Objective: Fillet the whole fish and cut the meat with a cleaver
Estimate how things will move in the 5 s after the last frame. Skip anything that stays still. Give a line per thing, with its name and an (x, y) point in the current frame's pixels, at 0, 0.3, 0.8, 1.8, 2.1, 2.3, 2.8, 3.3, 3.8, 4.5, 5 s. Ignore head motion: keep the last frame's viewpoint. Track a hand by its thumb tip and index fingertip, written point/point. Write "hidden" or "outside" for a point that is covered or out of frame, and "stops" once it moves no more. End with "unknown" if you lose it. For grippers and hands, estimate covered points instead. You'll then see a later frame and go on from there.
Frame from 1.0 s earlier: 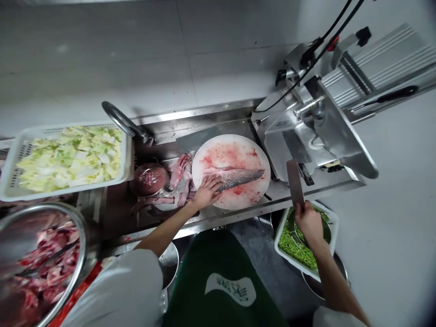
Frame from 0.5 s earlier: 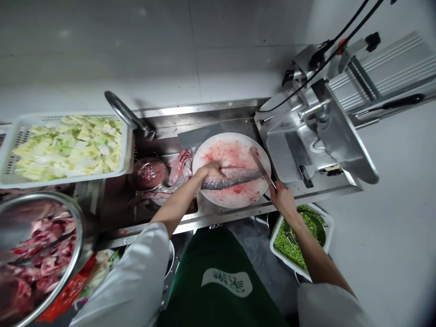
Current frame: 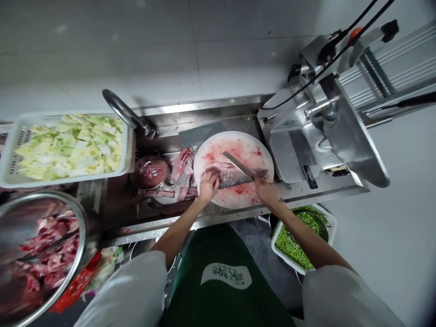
long narrow knife: (239, 165) (216, 173) (216, 174) (216, 169) (206, 164) (222, 167) (204, 166) (221, 164) (220, 158) (215, 160) (200, 140)
skin-on fish fillet: (233, 178) (232, 175) (231, 177) (229, 175) (229, 172) (232, 173) (225, 171) (228, 170) (227, 169) stops
left hand: (217, 177)/(220, 174) (226, 186)/(226, 183) (227, 185)/(228, 181) (226, 180)/(227, 179) (224, 180)/(225, 178) (225, 179)/(227, 178) (222, 177)/(224, 175) (222, 177)/(224, 170) (222, 177)/(224, 168) (223, 173)/(222, 165) (223, 173)/(223, 166)
right hand: (258, 185)/(255, 176) (234, 183)/(232, 178) (235, 183)/(235, 178) (237, 175)/(237, 172) (227, 172)/(227, 170) (239, 170)/(239, 169) (229, 168)/(228, 168) (235, 163)/(236, 163) (235, 155)/(231, 155) (234, 157)/(229, 155) (216, 145)/(218, 143)

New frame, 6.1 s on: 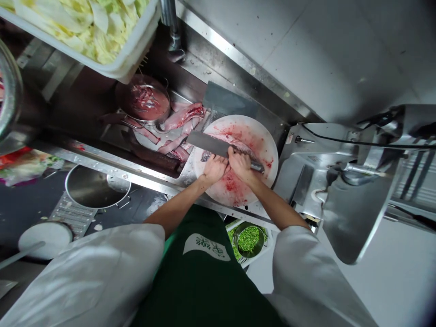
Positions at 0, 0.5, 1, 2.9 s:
long narrow knife: (211, 144) (227, 147) (215, 139) (228, 130)
skin-on fish fillet: (230, 158) (233, 156) (230, 155) (220, 138)
left hand: (231, 165)/(226, 165) (229, 162)/(226, 161) (225, 162)/(229, 156) (223, 145)/(230, 143)
right hand: (237, 157)/(235, 156) (243, 156)/(243, 156) (238, 149)/(237, 147) (250, 141)/(246, 136)

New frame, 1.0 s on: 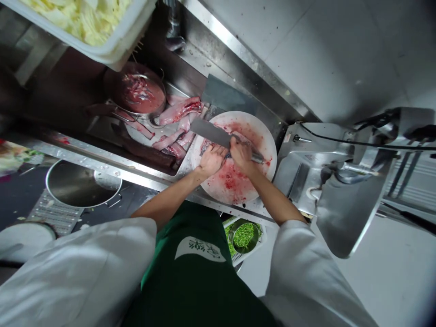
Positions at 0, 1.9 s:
long narrow knife: (213, 134) (227, 124)
skin-on fish fillet: (229, 151) (218, 133)
left hand: (223, 157)/(227, 152) (221, 141)/(228, 138)
right hand: (237, 145)/(236, 143) (249, 137)/(245, 132)

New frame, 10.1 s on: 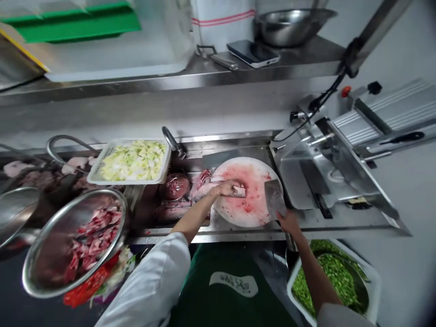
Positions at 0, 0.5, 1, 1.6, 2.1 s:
skin-on fish fillet: (217, 188) (216, 186) (227, 193) (240, 196) (238, 194)
left hand: (235, 189)/(237, 189) (232, 195)/(234, 188) (231, 199)/(240, 186) (256, 195)/(256, 196) (255, 194)/(255, 195)

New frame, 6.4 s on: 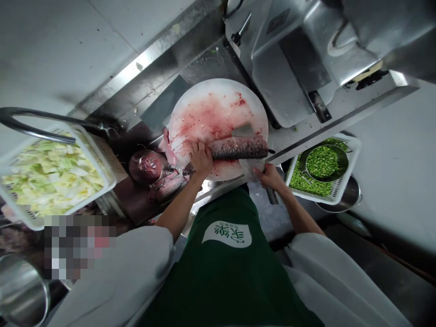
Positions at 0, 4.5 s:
broad steel cleaver: (248, 152) (222, 155)
left hand: (207, 149)/(207, 147) (202, 164)/(207, 165)
right hand: (250, 169)/(254, 173) (227, 168)/(235, 167)

